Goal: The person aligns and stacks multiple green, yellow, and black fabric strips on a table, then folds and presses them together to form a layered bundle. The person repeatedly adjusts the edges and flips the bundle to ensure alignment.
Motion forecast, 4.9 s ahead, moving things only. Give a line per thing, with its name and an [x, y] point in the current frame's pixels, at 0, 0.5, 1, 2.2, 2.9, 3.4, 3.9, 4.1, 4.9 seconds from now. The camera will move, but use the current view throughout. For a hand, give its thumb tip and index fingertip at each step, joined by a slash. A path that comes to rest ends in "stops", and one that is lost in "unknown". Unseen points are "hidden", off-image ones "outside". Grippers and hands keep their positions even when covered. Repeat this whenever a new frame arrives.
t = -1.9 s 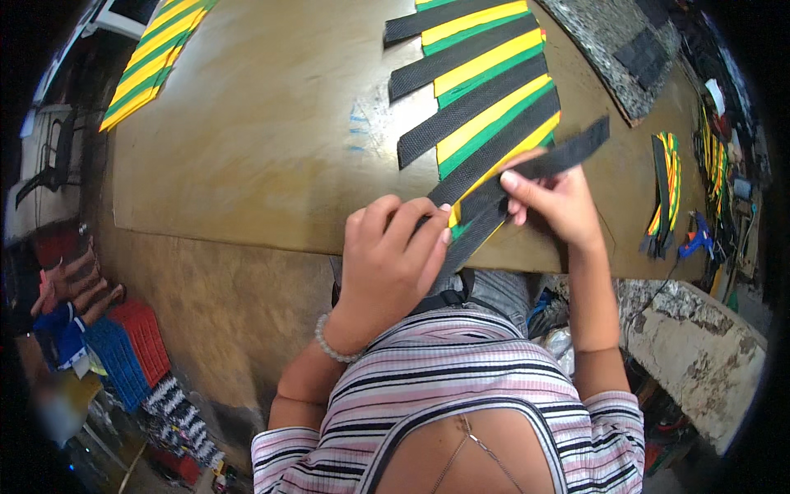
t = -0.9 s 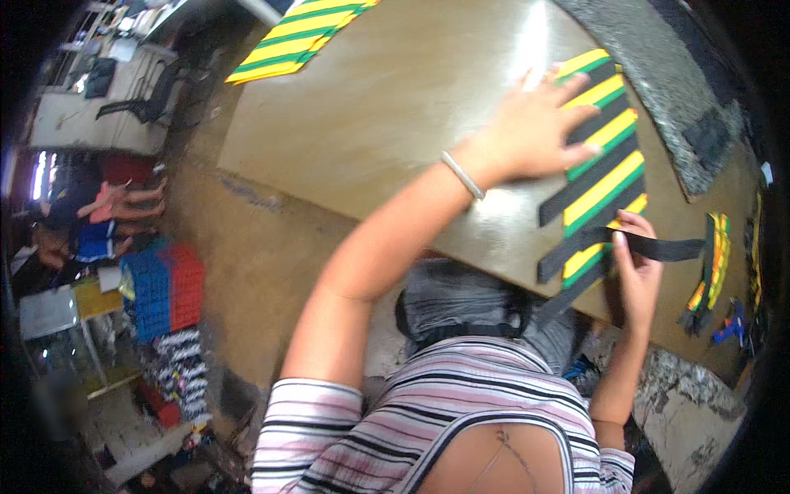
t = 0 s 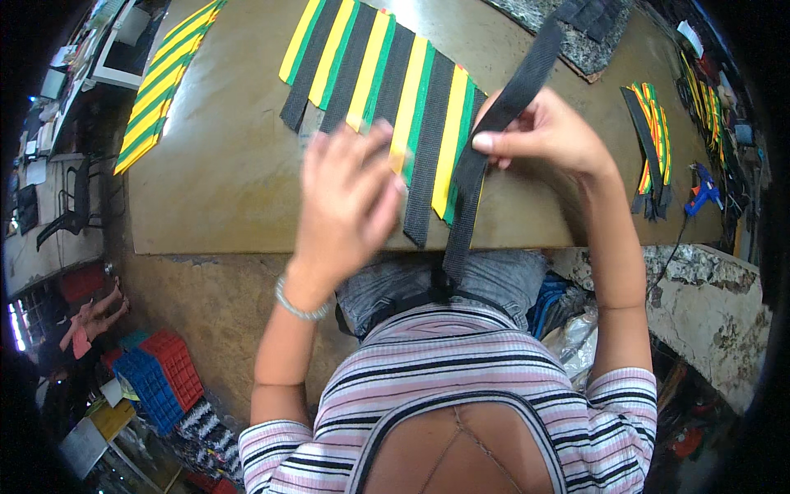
black webbing strip: [512, 99] [485, 125] [481, 130] [460, 127] [459, 131] [462, 114] stops
left hand: [393, 186]/[396, 149] [424, 226]/[428, 207] [423, 234]/[443, 214] [422, 236]/[443, 211] [427, 236]/[444, 209] [447, 187]/[461, 137] [444, 192]/[459, 143] [444, 190]/[460, 142] [444, 185]/[457, 139]
right hand: [481, 147]/[469, 132] [446, 176]/[456, 164] [447, 179]/[462, 168] [452, 120]/[470, 117] [449, 122]/[456, 110] [451, 91]/[469, 94] [458, 88]/[466, 80] [459, 91]/[468, 81] [466, 108]/[464, 95]

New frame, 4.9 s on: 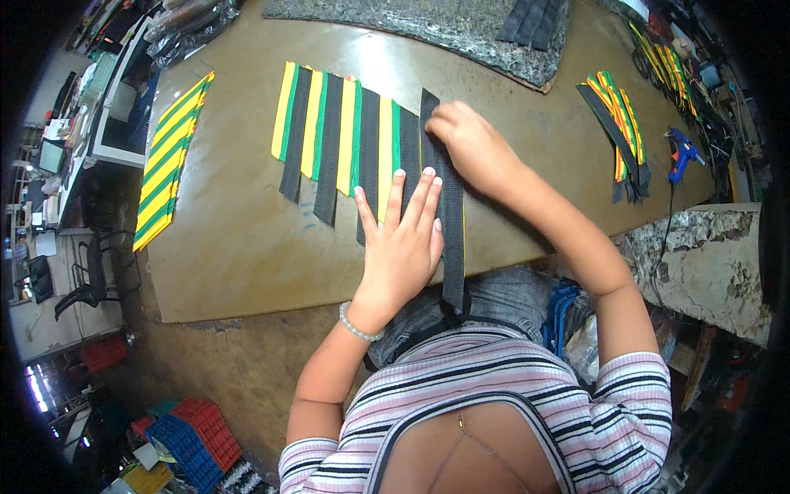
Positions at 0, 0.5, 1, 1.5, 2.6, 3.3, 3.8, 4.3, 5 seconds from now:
yellow, green and black striped fabric panel: [373, 154] [372, 149] [378, 154] [365, 139] [351, 145] [351, 145] [351, 145] [361, 153] [363, 153]
black webbing strip: hidden [548, 21] [548, 21] [541, 30] [463, 178] [508, 197] [430, 114] [417, 145] [412, 164]
left hand: [432, 225]/[435, 182] [433, 226]/[432, 192] [441, 268]/[441, 227] [454, 257]/[452, 228] [447, 235]/[445, 211] [433, 268]/[427, 247] [389, 231]/[388, 217] [389, 231]/[396, 211] [399, 251]/[410, 216]
right hand: [437, 152]/[433, 141] [434, 178]/[428, 164] [521, 37]/[515, 34] [546, 21]/[553, 20] [495, 224]/[527, 158] [450, 243]/[439, 235] [409, 169]/[414, 155] [400, 183]/[402, 172] [399, 187]/[400, 178]

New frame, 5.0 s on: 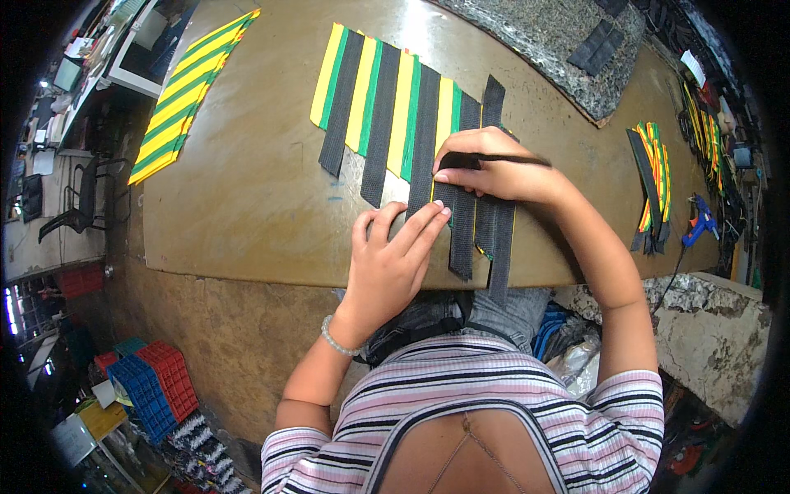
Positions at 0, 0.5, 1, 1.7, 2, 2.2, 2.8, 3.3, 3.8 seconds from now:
black webbing strip: [462, 161] [461, 164] [459, 171] [460, 173] [455, 129] [450, 135] stops
left hand: [423, 246]/[445, 213] [424, 249]/[444, 215] [421, 250]/[439, 217] [423, 249]/[440, 215] [424, 248]/[438, 214] [425, 249]/[440, 213] [427, 250]/[440, 217] [442, 226]/[447, 201] [442, 209]/[448, 172]
right hand: [440, 180]/[442, 170] [439, 180]/[444, 167] [463, 184]/[436, 170] [450, 188]/[434, 176] [447, 128]/[462, 128] [441, 122]/[469, 122] [436, 125]/[463, 121] [435, 124]/[458, 120] [438, 124]/[471, 126]

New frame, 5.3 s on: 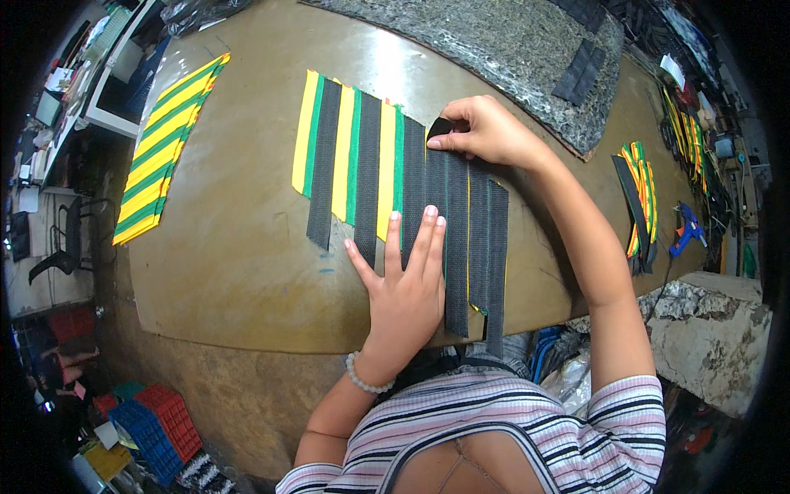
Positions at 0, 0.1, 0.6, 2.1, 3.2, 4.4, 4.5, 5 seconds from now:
yellow, green and black striped fabric panel: [402, 193] [402, 194] [403, 197] [409, 208] stops
black webbing strip: [436, 183] [436, 184] [437, 189] [444, 225] stops
black webbing strip: [586, 75] [586, 75] [586, 75] [571, 75] [682, 59] [438, 144] [428, 136] [440, 145]
left hand: [432, 266]/[438, 223] [431, 266]/[438, 223] [432, 262]/[438, 220] [441, 299]/[436, 261] [463, 321]/[473, 291] [383, 289]/[382, 278] [384, 280]/[382, 260] [399, 281]/[397, 250]
right hand: [430, 148]/[440, 140] [430, 147]/[441, 138] [436, 173]/[437, 168] [578, 54]/[573, 43] [703, 148]/[712, 151] [436, 153]/[446, 163] [432, 136]/[443, 148] [448, 134]/[428, 134]

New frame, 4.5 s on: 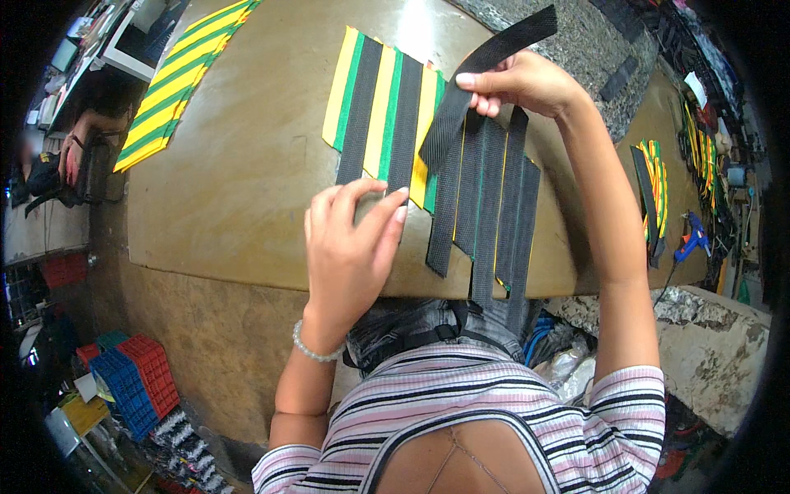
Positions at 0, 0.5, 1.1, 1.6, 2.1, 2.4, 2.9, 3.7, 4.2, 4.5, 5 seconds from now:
black webbing strip: [464, 80] [477, 88] [444, 108] [441, 107] [445, 107] [445, 107] [442, 111] [442, 103] [460, 81] [474, 74] [469, 92]
left hand: [401, 216]/[403, 194] [415, 222]/[418, 189] [404, 230]/[411, 200] [404, 233]/[406, 193] [403, 233]/[401, 196] [406, 235]/[401, 197] [408, 236]/[419, 204] [404, 237]/[403, 191] [409, 224]/[407, 193] [415, 212]/[410, 198] [404, 205]/[408, 193]
right hand: [467, 83]/[474, 100] [485, 80]/[463, 81] [431, 139]/[435, 136] [429, 138]/[431, 134] [436, 125]/[431, 123] [429, 140]/[430, 136] [424, 141]/[435, 141] [425, 124]/[432, 126] [455, 82]/[448, 88] [471, 72]/[457, 77] [444, 98]/[437, 101]

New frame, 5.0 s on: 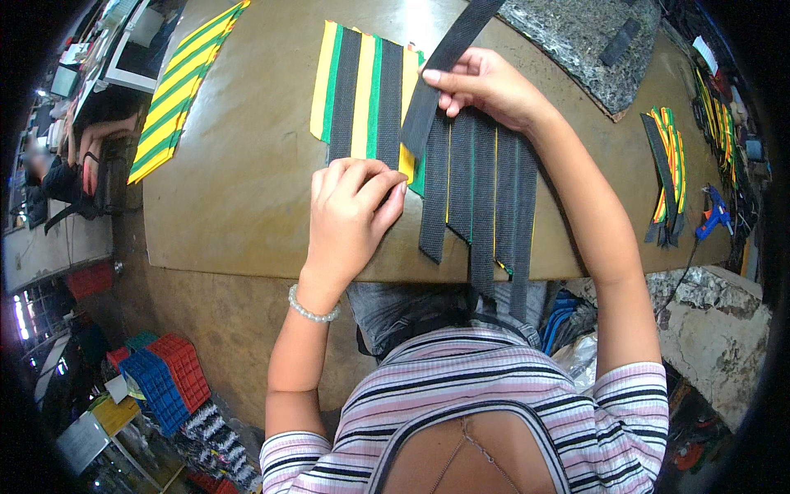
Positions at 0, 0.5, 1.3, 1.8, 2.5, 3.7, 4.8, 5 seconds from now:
yellow, green and black striped fabric panel: [422, 143] [426, 136] [429, 162] [454, 194] stops
black webbing strip: [506, 173] [506, 173] [503, 85] [442, 111] [442, 105] [443, 101] [443, 108] [443, 109]
black webbing strip: [462, 151] [462, 151] [444, 90] [496, 106] hidden hidden [492, 105] [493, 101]
black webbing strip: [438, 68] [431, 28] [363, 317] [624, 161] [469, 137] [451, 123] [465, 185] [465, 163]
left hand: [398, 190]/[400, 178] [415, 228]/[403, 183] [244, 204]/[267, 161] [406, 221]/[412, 198] [441, 178]/[436, 133] [446, 181]/[443, 139] [434, 180]/[442, 164] [427, 185]/[444, 162]
right hand: [427, 78]/[424, 82] [419, 63]/[432, 32] [404, 280]/[405, 255] [608, 149]/[584, 141] [487, 151]/[479, 127] [477, 139]/[475, 122] [488, 179]/[462, 154] [493, 162]/[462, 135]

